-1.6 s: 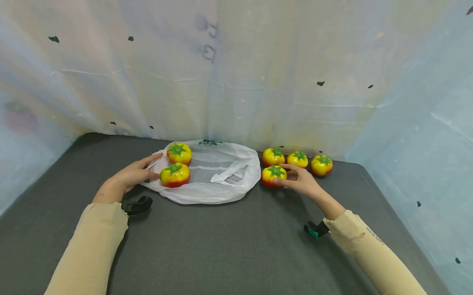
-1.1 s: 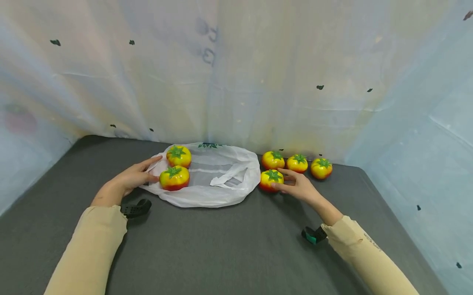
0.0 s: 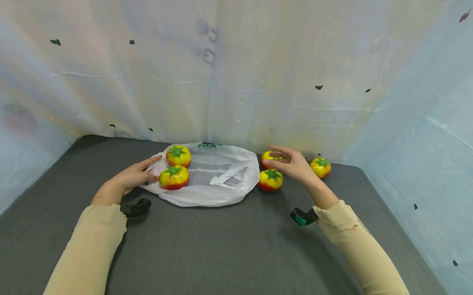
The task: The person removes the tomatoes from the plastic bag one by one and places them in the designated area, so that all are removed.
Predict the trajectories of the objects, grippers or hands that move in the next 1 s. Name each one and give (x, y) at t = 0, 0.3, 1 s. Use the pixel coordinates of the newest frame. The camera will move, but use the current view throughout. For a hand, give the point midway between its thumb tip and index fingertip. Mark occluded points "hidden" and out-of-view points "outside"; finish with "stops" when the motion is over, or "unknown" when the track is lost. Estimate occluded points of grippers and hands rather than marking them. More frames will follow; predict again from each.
right hand: (264, 154) (245, 155) (217, 158)

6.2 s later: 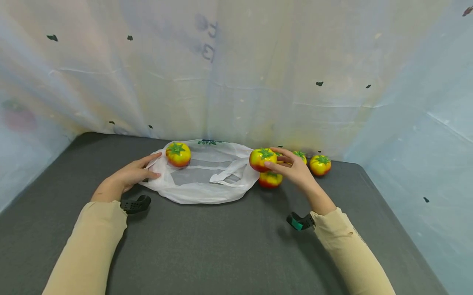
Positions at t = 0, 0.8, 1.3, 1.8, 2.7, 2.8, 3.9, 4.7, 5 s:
yellow-red tomato: (263, 160) (285, 160) (295, 164) (298, 173) (299, 179) stops
right hand: (265, 156) (288, 158) (298, 162) (301, 169) (302, 175) (302, 176) (300, 157) (269, 152) (259, 151)

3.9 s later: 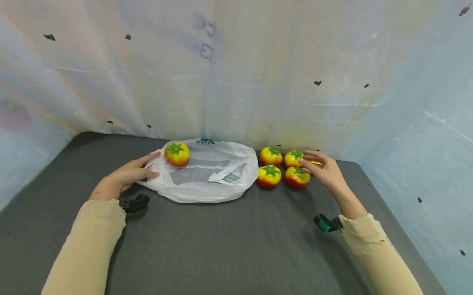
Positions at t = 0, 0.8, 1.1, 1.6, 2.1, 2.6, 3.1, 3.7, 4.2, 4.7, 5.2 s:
right hand: (298, 156) (268, 151) (258, 150) (233, 149) (215, 150) (202, 150) (187, 148) (175, 148) stops

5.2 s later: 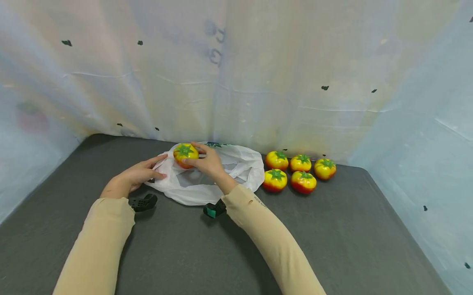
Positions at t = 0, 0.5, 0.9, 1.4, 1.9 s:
yellow-red tomato: (186, 156) (187, 157) (192, 161) (201, 166) (212, 172)
right hand: (183, 151) (184, 152) (190, 156) (199, 162) (211, 169)

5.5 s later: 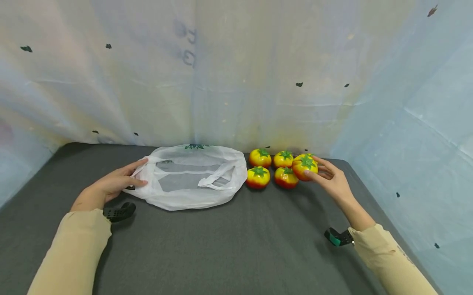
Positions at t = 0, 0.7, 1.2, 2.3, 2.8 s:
yellow-red tomato: (305, 167) (314, 175) (312, 182) (308, 180) (308, 180)
right hand: (308, 163) (316, 171) (314, 177) (305, 165) (289, 166)

